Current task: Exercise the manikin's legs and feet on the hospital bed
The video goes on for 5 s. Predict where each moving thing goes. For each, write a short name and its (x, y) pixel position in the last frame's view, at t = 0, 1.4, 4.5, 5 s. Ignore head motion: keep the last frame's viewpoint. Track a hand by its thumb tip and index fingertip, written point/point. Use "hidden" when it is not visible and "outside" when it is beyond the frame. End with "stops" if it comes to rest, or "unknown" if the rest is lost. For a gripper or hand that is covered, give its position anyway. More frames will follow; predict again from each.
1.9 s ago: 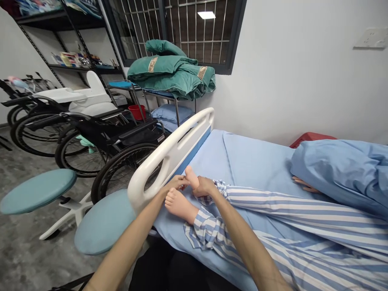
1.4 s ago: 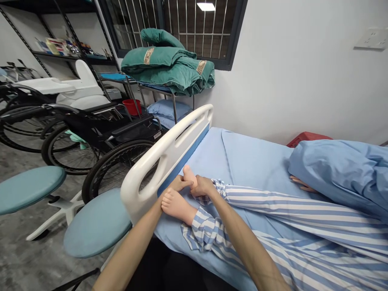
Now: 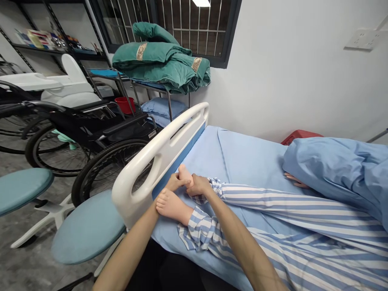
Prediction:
manikin's bare foot: (185, 175) (185, 176) (192, 185) (192, 185)
left hand: (165, 196)/(166, 194) (164, 194)/(170, 191) (173, 207)/(171, 201) (173, 208)/(172, 205)
right hand: (187, 191)/(192, 181) (187, 191)/(192, 180) (175, 226)/(181, 208) (176, 225)/(181, 207)

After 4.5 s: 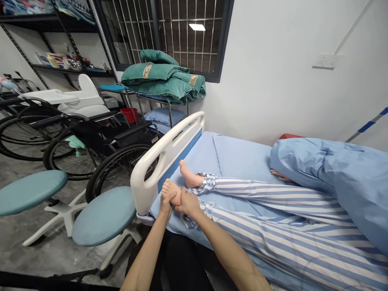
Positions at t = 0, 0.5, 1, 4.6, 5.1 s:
left hand: (175, 193)/(173, 190) (175, 195)/(173, 193) (174, 195)/(171, 192) (197, 220)/(195, 223) (177, 212)/(169, 214)
right hand: (176, 209)/(181, 195) (177, 208)/(181, 195) (177, 208)/(181, 195) (192, 192)/(192, 193) (183, 183)/(183, 182)

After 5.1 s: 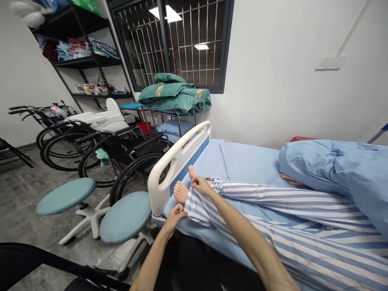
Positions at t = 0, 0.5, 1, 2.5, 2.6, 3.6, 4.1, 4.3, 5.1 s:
blue and white striped pajama pants: (287, 220) (285, 215) (283, 212) (283, 213) (285, 213) (287, 215) stops
left hand: (188, 211)/(180, 213) (184, 216)/(182, 216) (195, 200)/(197, 200) (208, 185)/(211, 178) (208, 185)/(211, 178) (207, 185)/(210, 179) stops
right hand: (192, 185)/(192, 185) (201, 194)/(199, 191) (214, 180)/(216, 176) (218, 182)/(216, 179) (220, 184)/(219, 181) (222, 188)/(221, 181) (223, 189)/(221, 183) (223, 188)/(222, 183) (224, 185)/(223, 186)

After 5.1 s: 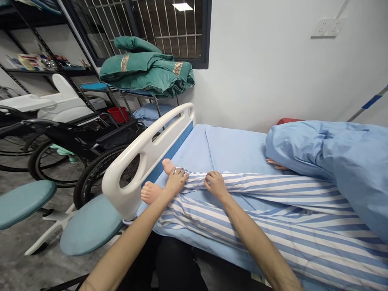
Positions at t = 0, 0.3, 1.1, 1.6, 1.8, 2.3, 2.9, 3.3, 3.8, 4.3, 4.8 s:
blue and white striped pajama pants: (272, 210) (272, 211) (276, 219) (276, 222) (276, 223) (275, 220) (275, 220) (275, 220) (275, 220) (274, 218) (275, 221)
left hand: (184, 179)/(188, 176) (185, 181)/(189, 175) (165, 213)/(161, 219) (161, 205)/(157, 209) (156, 202)/(157, 199) (160, 210)/(159, 208) (165, 218)/(168, 213) (163, 232)/(171, 217) (165, 216)/(166, 214) (166, 210)/(165, 209) (159, 205)/(157, 206)
right hand: (205, 180)/(205, 181) (205, 180)/(205, 181) (198, 187)/(197, 187) (177, 200)/(177, 201) (173, 196)/(173, 197) (180, 202)/(180, 199) (186, 214)/(191, 207) (189, 220)/(194, 207) (190, 223)/(194, 206) (193, 225)/(194, 207) (191, 227)/(194, 208)

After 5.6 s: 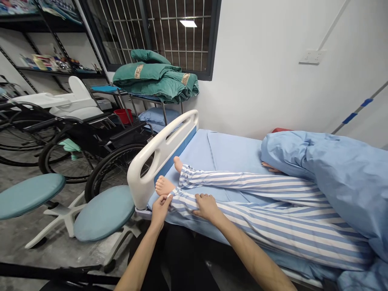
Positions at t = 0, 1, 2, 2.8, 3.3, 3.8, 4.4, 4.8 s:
left hand: (174, 195)/(171, 201) (173, 191)/(171, 190) (190, 209)/(195, 197) (190, 208)/(196, 197) (193, 199)/(198, 195) (196, 189)/(197, 190) stops
right hand: (195, 212)/(197, 200) (197, 202)/(199, 200) (194, 201)/(196, 197) (198, 201)/(198, 199) (198, 199)/(198, 200) (199, 199)/(199, 198) (202, 196)/(201, 199) (203, 190)/(204, 196)

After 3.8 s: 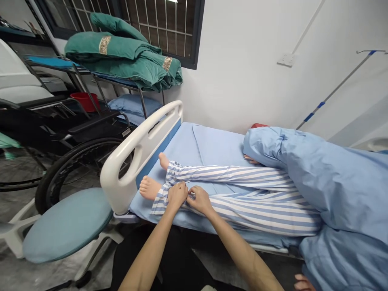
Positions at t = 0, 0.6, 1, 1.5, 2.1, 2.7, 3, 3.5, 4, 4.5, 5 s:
left hand: (185, 186)/(185, 187) (184, 188)/(184, 188) (185, 188)/(184, 188) (183, 157)/(185, 162) (202, 157)/(201, 162) (227, 157)/(225, 162) (239, 157)/(238, 162) (242, 161)/(241, 165) (194, 158)/(193, 163) (189, 155)/(190, 161) (209, 157)/(209, 162)
right hand: (188, 197)/(188, 195) (191, 193)/(190, 196) (192, 187)/(194, 193) (189, 157)/(189, 164) (212, 155)/(214, 162) (233, 156)/(236, 163) (243, 156)/(244, 163) (266, 160)/(266, 166) (242, 158)/(242, 164) (196, 153)/(197, 161) (218, 156)/(220, 163)

